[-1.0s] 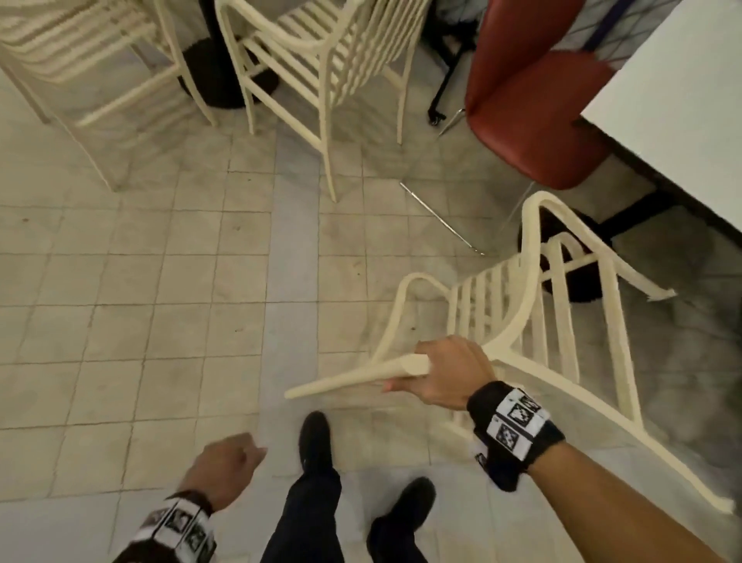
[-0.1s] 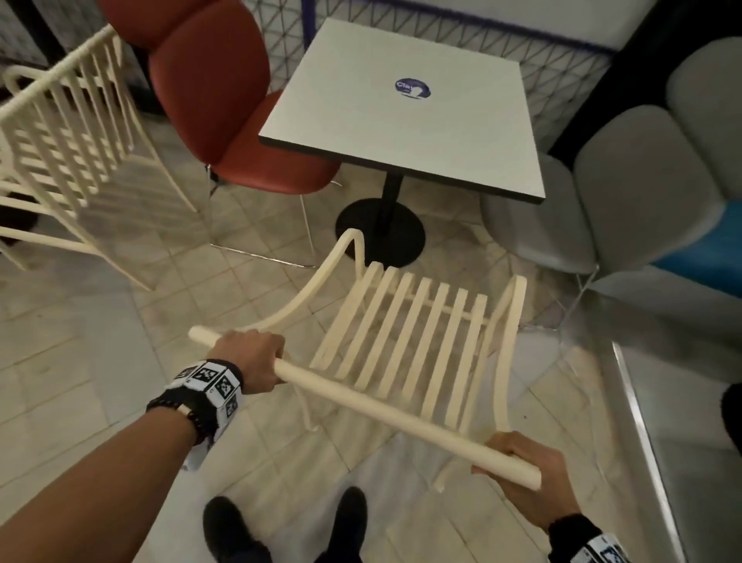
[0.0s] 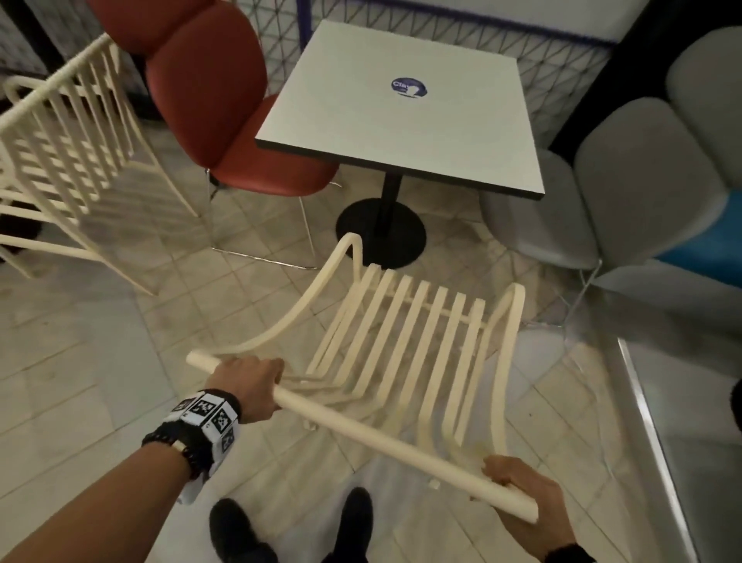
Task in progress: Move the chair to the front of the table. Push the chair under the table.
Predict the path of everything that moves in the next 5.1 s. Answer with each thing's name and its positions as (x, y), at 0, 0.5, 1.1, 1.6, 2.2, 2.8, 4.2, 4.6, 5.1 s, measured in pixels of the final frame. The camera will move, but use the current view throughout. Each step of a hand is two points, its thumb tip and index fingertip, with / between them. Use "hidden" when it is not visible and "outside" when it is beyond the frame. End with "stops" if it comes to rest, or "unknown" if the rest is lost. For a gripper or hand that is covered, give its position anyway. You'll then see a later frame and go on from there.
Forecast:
white slatted armchair: (388, 366) (390, 363) (383, 319) (387, 295) (383, 259) (384, 215) (383, 227) (379, 225) (390, 214)
left hand: (283, 397)/(277, 381) (306, 421)/(300, 404) (281, 350)/(281, 342) (260, 298)/(253, 321) (267, 280)/(254, 286) (292, 218)/(281, 225) (330, 261)/(311, 255) (322, 257)/(310, 251) (334, 242)/(320, 238)
right hand: (479, 491)/(487, 475) (503, 483)/(518, 447) (475, 406)/(488, 396) (499, 340)/(503, 356) (494, 330)/(500, 341) (497, 265)/(498, 273) (442, 278)/(438, 274) (439, 278)/(434, 274) (445, 261)/(443, 259)

